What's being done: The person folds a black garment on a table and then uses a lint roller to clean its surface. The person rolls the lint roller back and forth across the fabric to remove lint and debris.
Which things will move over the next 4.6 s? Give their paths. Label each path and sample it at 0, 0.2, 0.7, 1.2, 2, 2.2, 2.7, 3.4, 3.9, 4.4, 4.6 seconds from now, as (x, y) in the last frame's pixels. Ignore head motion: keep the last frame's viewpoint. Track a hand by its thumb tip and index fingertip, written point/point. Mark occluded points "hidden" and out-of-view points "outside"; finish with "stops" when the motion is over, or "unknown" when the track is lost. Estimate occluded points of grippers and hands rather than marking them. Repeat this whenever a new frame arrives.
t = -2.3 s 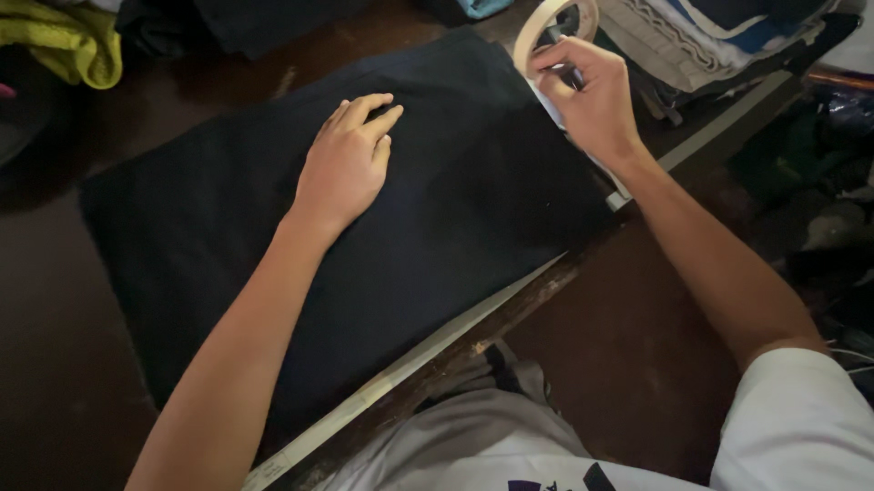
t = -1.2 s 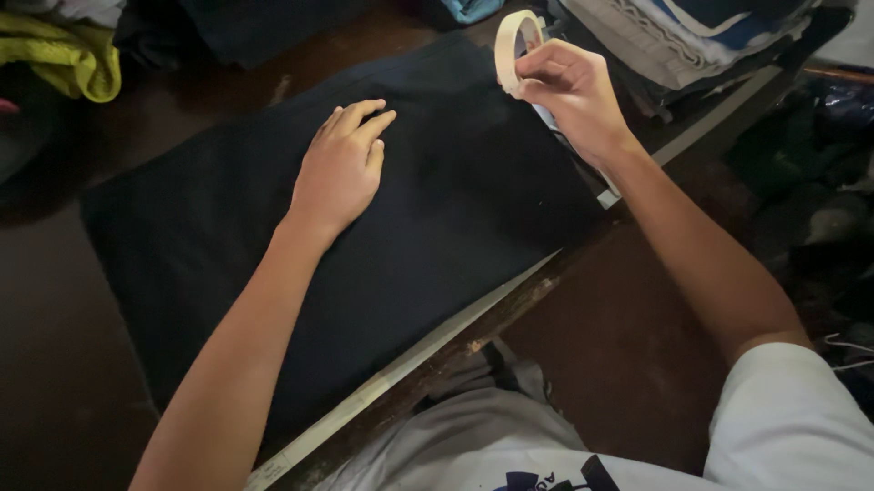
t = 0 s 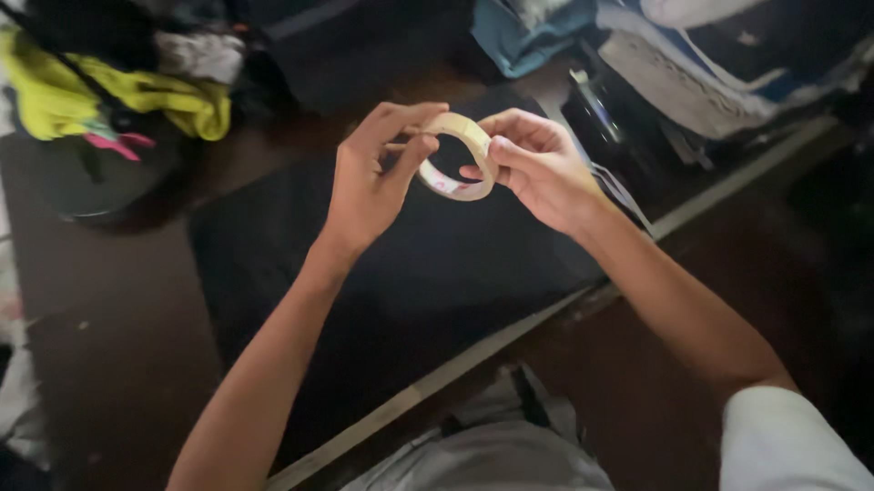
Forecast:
roll of beige masking tape: (455, 157) (392, 156) (307, 183) (299, 189) (299, 193) (298, 199) stops
left hand: (433, 140)/(439, 105) (385, 154)/(385, 118) (307, 210)/(291, 184) (306, 222)/(292, 197) (297, 225)/(281, 202) (295, 226)/(278, 204) (294, 231)/(281, 202) (294, 229)/(279, 200) (293, 232)/(281, 202) stops
right hand: (494, 141)/(480, 131) (439, 145)/(434, 140) (348, 157)/(340, 154) (351, 173)/(349, 177) (381, 145)/(382, 149) (380, 154)/(378, 159) (359, 163)/(359, 165) (353, 163)/(341, 168) (344, 178)/(342, 172) stops

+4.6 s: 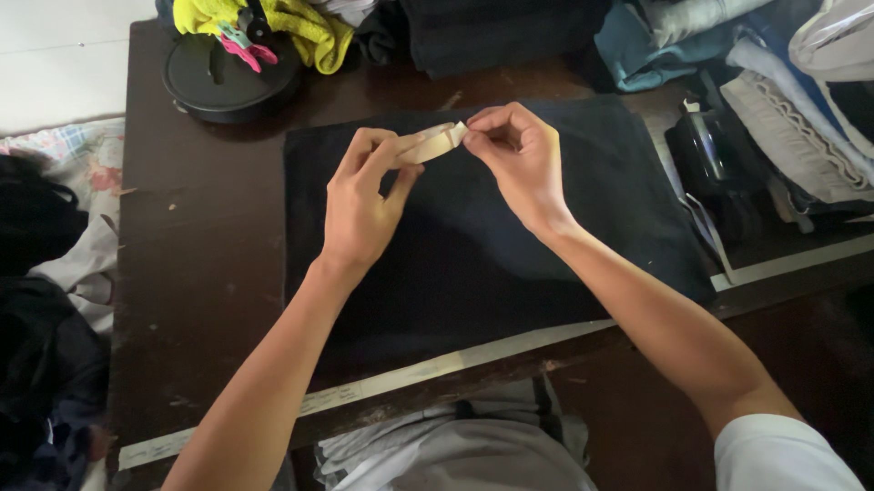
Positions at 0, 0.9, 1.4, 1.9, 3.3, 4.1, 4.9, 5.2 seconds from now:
roll of beige masking tape: (427, 143) (425, 145) (421, 145) (423, 144) (440, 154) (429, 161) stops
left hand: (421, 171)/(420, 140) (421, 168)/(415, 152) (428, 168)/(428, 146) (429, 169)/(428, 146) (437, 183)/(419, 133) (446, 170)/(437, 154) stops
right hand: (468, 136)/(473, 132) (455, 145)/(457, 136) (458, 145)/(457, 134) (465, 135)/(457, 132) (486, 129)/(472, 133) (464, 148)/(451, 149) (467, 148)/(454, 138) (466, 150)/(460, 126)

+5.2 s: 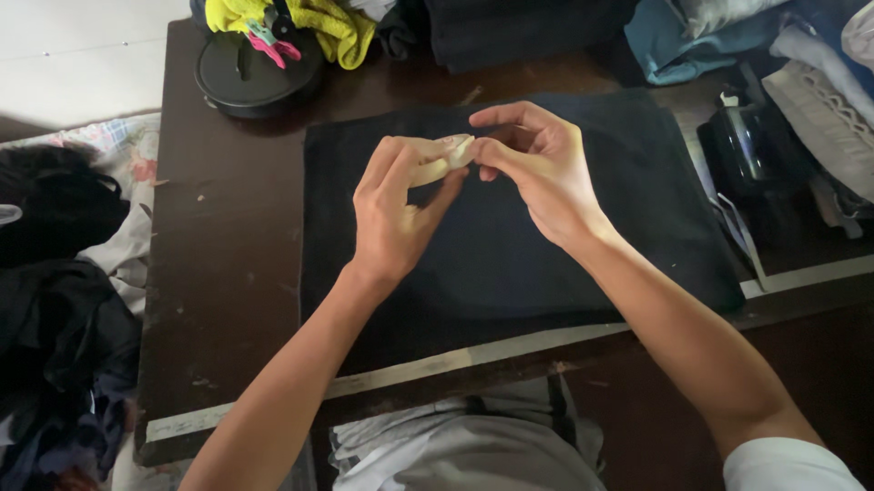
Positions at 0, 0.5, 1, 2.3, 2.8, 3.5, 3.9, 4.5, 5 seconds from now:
roll of beige masking tape: (440, 160) (434, 164) (430, 172) (436, 182) (433, 181) (448, 154) (470, 142) (471, 133) (456, 158)
left hand: (462, 172)/(451, 152) (461, 173)/(443, 151) (455, 180)/(441, 163) (438, 172)/(447, 165) (433, 170)/(441, 163) (363, 185)/(400, 177) (541, 453)/(560, 434) (452, 164)/(453, 105) (448, 165)/(445, 109)
right hand: (478, 148)/(473, 124) (477, 152)/(469, 134) (469, 166)/(462, 163) (471, 186)/(451, 199) (468, 189)/(443, 195) (472, 162)/(451, 166) (498, 152)/(472, 148) (489, 148)/(465, 147) (473, 157)/(440, 153)

